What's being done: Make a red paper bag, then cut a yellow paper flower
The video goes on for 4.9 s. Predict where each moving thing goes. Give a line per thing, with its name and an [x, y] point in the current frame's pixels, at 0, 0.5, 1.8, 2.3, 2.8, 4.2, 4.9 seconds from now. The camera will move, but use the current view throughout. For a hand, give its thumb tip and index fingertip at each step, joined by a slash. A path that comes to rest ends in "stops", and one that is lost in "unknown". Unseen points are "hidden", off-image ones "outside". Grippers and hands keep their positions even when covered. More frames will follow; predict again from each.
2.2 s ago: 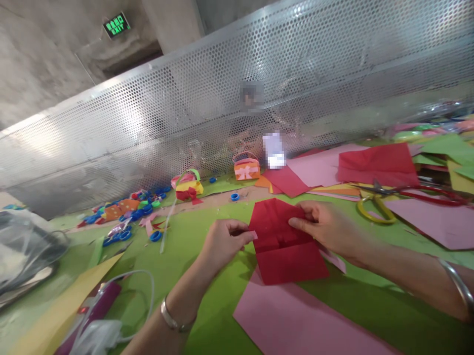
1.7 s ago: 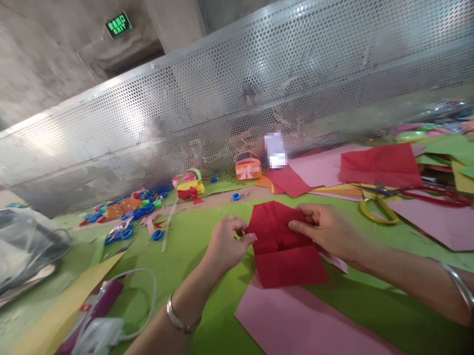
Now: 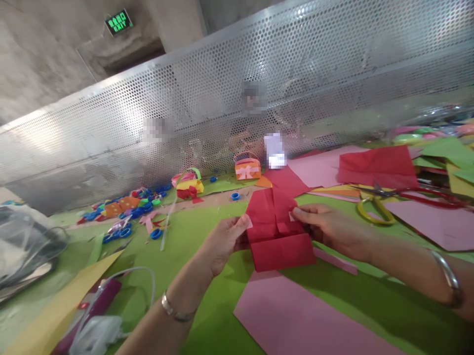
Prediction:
red paper bag with pink handle: [278, 231] [279, 236] [274, 234] [272, 225] [279, 245] [274, 224] [276, 245]
left hand: [256, 215]/[262, 225] [264, 237]/[259, 216] [264, 226]/[263, 226] [263, 226]/[261, 221] [264, 238]/[267, 237] [263, 233]/[272, 217] [289, 255]/[283, 223]
right hand: [286, 213]/[289, 220] [286, 223]/[283, 228] [299, 235]/[273, 229] [285, 213]/[280, 222] [282, 230]/[281, 226] [279, 254]/[277, 248] [282, 231]/[307, 257]

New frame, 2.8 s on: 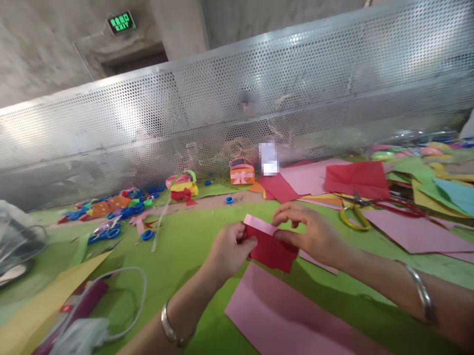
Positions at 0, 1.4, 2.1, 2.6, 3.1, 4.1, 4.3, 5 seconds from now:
red paper bag with pink handle: [271, 247] [267, 226] [269, 245] [266, 238] [266, 236] [272, 220] [274, 232] [274, 237]
left hand: [257, 240]/[260, 239] [256, 234]/[266, 220] [280, 255]/[275, 226] [264, 231]/[265, 227] [270, 238]/[265, 247] [240, 208]/[242, 221] [250, 217]/[237, 201] [253, 219]/[259, 212]
right hand: [274, 232]/[273, 228] [271, 254]/[269, 248] [274, 232]/[296, 256] [274, 234]/[276, 228] [274, 227]/[273, 227] [278, 220]/[272, 223] [279, 218]/[277, 224] [281, 216]/[273, 214]

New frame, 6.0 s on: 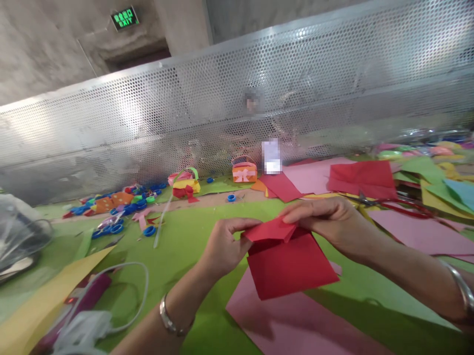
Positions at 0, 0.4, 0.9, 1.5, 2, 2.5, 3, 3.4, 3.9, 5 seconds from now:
red paper bag with pink handle: [287, 257] [288, 272] [296, 259] [269, 230] [271, 239] [271, 237] [273, 242] [272, 239] [272, 241] [272, 229]
left hand: [258, 236]/[268, 229] [266, 240]/[277, 238] [267, 241]/[275, 225] [259, 227]/[261, 215] [256, 239]/[262, 222] [256, 239]/[261, 224] [265, 233]/[267, 227] [269, 236]/[268, 228] [265, 232]/[269, 231] [261, 229]/[256, 211]
right hand: [290, 221]/[284, 224] [289, 233]/[278, 231] [300, 223]/[293, 233] [281, 224]/[274, 216] [278, 243]/[276, 234] [273, 238]/[278, 235] [272, 236]/[271, 233] [273, 235]/[271, 239] [273, 238]/[272, 247] [279, 227]/[276, 222]

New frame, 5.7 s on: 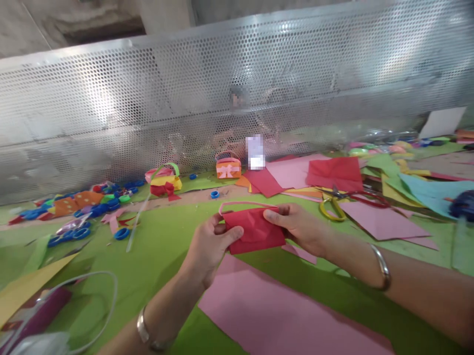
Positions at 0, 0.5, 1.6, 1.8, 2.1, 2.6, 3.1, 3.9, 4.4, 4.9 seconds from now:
red paper bag with pink handle: [254, 229] [239, 216] stops
long pink paper sheet: [281, 312] [281, 312] [306, 351] [307, 346] [315, 354] outside [308, 331] [302, 323] stops
left hand: [246, 227]/[238, 214] [228, 218]/[208, 206] [259, 324]/[260, 280] [256, 328]/[257, 292] [267, 325]/[272, 273] outside/[284, 353] outside [264, 351]/outside [264, 354]/outside outside
right hand: [260, 213]/[261, 219] [275, 195]/[274, 193] [371, 344]/[355, 323] [367, 349]/[351, 321] [356, 338]/[328, 308] unknown

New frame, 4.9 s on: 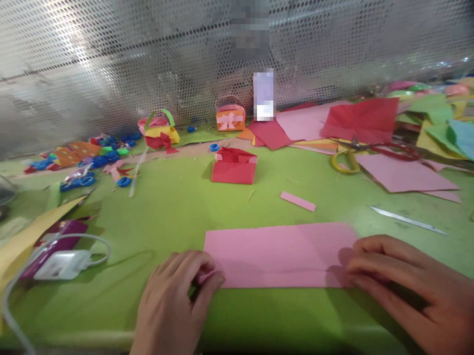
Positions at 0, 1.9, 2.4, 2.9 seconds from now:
long pink paper sheet: [281, 255] [283, 259] [275, 278] [274, 277]
left hand: [218, 274]/[210, 277] [208, 342]/[207, 295] [238, 328]/[239, 305] [231, 308]/[239, 309]

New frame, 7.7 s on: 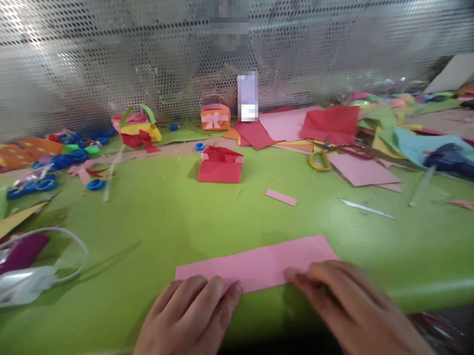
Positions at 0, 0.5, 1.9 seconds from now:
left hand: [219, 301]/[235, 288] [212, 312]/[234, 290] [213, 270]/[216, 274]
right hand: [318, 290]/[292, 276] [328, 299]/[299, 275] [317, 258]/[302, 258]

